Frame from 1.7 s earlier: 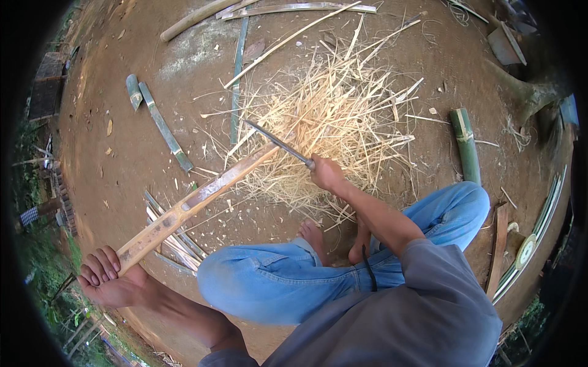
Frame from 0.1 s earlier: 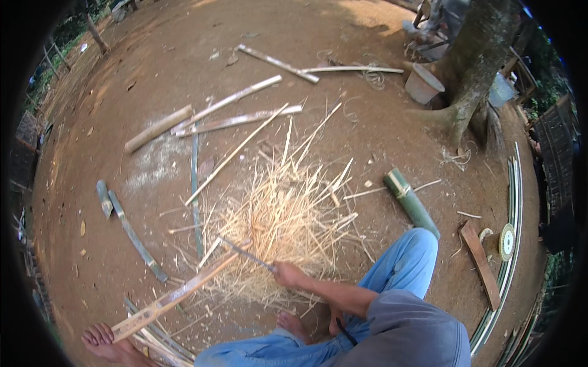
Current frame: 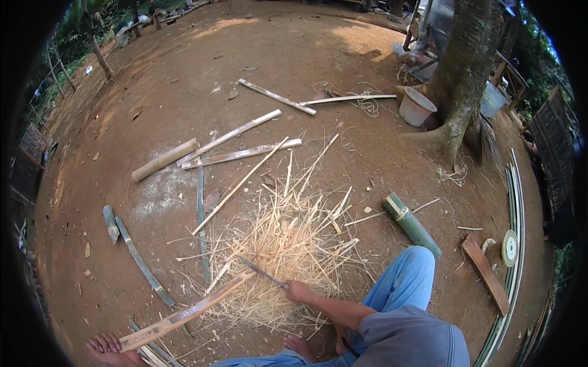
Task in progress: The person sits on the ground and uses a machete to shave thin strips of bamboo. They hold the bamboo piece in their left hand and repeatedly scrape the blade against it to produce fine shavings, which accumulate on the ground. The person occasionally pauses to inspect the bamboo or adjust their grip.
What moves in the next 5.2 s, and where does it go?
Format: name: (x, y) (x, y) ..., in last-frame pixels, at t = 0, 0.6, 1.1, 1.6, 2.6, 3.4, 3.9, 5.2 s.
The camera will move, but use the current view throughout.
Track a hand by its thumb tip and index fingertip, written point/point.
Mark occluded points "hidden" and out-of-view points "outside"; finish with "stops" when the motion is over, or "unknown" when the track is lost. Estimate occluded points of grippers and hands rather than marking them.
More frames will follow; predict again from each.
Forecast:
machete: (266, 275) (277, 311) outside (297, 365) outside (255, 339) (247, 326) (271, 292)
flat pale split bamboo slat: (188, 314) (182, 363) hidden hidden outside outside (227, 362) (208, 334)
right hand: (280, 292)/(281, 290) (291, 325)/(294, 324) outside outside outside (276, 353)/(276, 349) (276, 333)/(277, 330) (282, 301)/(285, 302)

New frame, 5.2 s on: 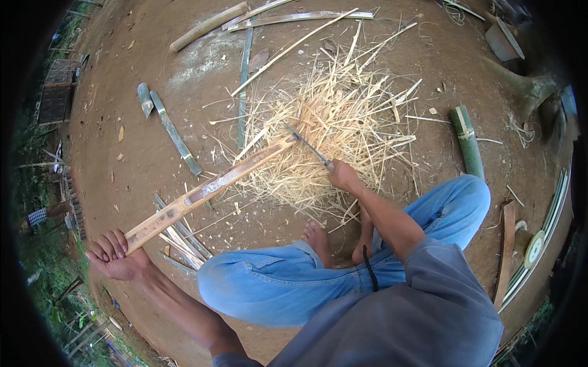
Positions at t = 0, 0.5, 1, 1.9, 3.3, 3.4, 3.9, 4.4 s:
machete: (313, 150) (302, 175) (196, 331) (252, 327) (266, 301) (281, 290) (251, 307) (262, 309)
flat pale split bamboo slat: (191, 199) (169, 254) outside outside outside outside (274, 330) (284, 331)
left hand: (85, 252)/(106, 261) (88, 302)/(106, 307) outside outside outside outside outside outside
right hand: (325, 168)/(329, 170) (309, 205)/(314, 205) (255, 351)/(255, 339) (312, 342)/(308, 331) (325, 317)/(323, 309) (328, 313)/(326, 302) (317, 306)/(311, 295) (324, 309)/(321, 301)

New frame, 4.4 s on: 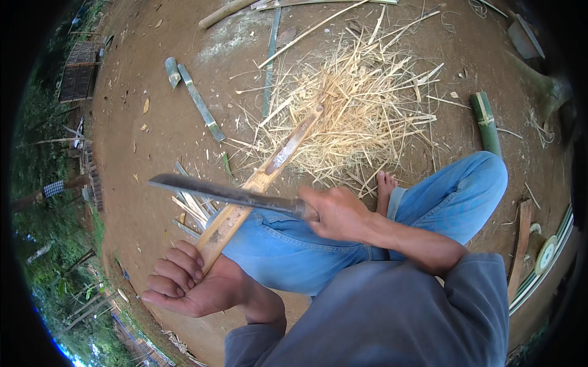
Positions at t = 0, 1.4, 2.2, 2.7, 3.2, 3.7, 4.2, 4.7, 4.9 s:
machete: (246, 198) (292, 98) (332, 73) (318, 92) (314, 274) (291, 295) (152, 317) hidden (136, 251)
flat pale split bamboo slat: (255, 184) (263, 102) (241, 80) (89, 96) hidden outside hidden outside (114, 322)
left hand: (144, 295)/(181, 292) (146, 152)/(173, 160) (110, 124)/(130, 136) unknown
right hand: (313, 210)/(309, 197) (325, 116)/(325, 112) (343, 86)/(346, 87) (342, 138)/(346, 132) (343, 324)/(352, 309) (325, 336)/(338, 322) outside outside (194, 317)/(205, 310)

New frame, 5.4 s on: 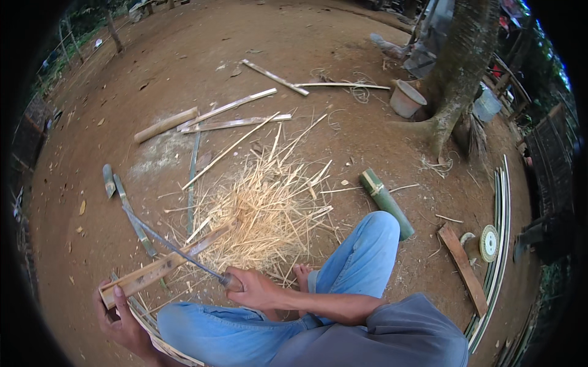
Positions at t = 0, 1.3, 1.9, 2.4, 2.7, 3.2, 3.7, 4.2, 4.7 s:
machete: (188, 258) (168, 262) (199, 247) (229, 221) (232, 209) (249, 200) (243, 198) (225, 199) (235, 218)
flat pale split bamboo slat: (175, 261) (158, 249) (187, 241) (197, 228) (194, 216) (189, 208) (193, 213) (162, 205) (169, 229)
left hand: (112, 286)/(108, 280) (123, 269)/(118, 266) (146, 264)/(139, 262) (151, 249)/(145, 249) (148, 231)/(142, 232) (136, 223)/(132, 223) (145, 227)/(141, 226) (108, 223)/(104, 222) (112, 249)/(107, 243)
right hand: (230, 292)/(227, 278) (210, 278)/(209, 269) (236, 263)/(236, 257) (247, 239)/(249, 238) (249, 223)/(250, 223) (256, 212)/(257, 214) (252, 213)/(254, 212) (249, 211)/(252, 212) (249, 237)/(253, 236)

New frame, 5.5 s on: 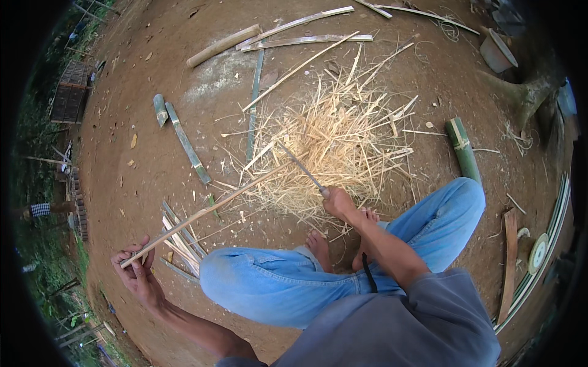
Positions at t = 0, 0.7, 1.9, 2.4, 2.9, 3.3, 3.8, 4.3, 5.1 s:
machete: (306, 171) (316, 164) (300, 195) hidden hidden (339, 307) (300, 245) (284, 158) (307, 104)
flat pale split bamboo slat: (202, 213) (215, 205) (95, 304) hidden outside outside (148, 273) (210, 189) (252, 101)
right hand: (321, 200)/(325, 198) (332, 187)/(336, 188) (320, 241)/(330, 241) outside unknown

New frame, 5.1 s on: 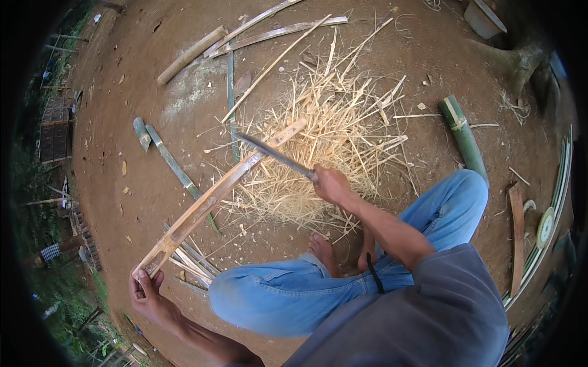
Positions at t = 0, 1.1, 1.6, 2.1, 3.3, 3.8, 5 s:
machete: (283, 159) (277, 213) (291, 160) (304, 165) (297, 146) (318, 154) (282, 169)
flat pale split bamboo slat: (213, 195) (209, 258) (207, 208) (203, 220) (215, 196) (213, 217) (222, 214)
left hand: (138, 269)/(141, 264) (149, 319)/(150, 311) (134, 272)/(137, 266) (136, 279)/(136, 269) (144, 264)/(146, 259) (144, 291)/(145, 284) (160, 290)/(158, 283)
right hand: (322, 175)/(324, 173) (306, 237)/(306, 232) (311, 179)/(315, 181) (319, 187)/(323, 190) (316, 166)/(320, 169) (329, 174)/(332, 178) (309, 185)/(314, 187)

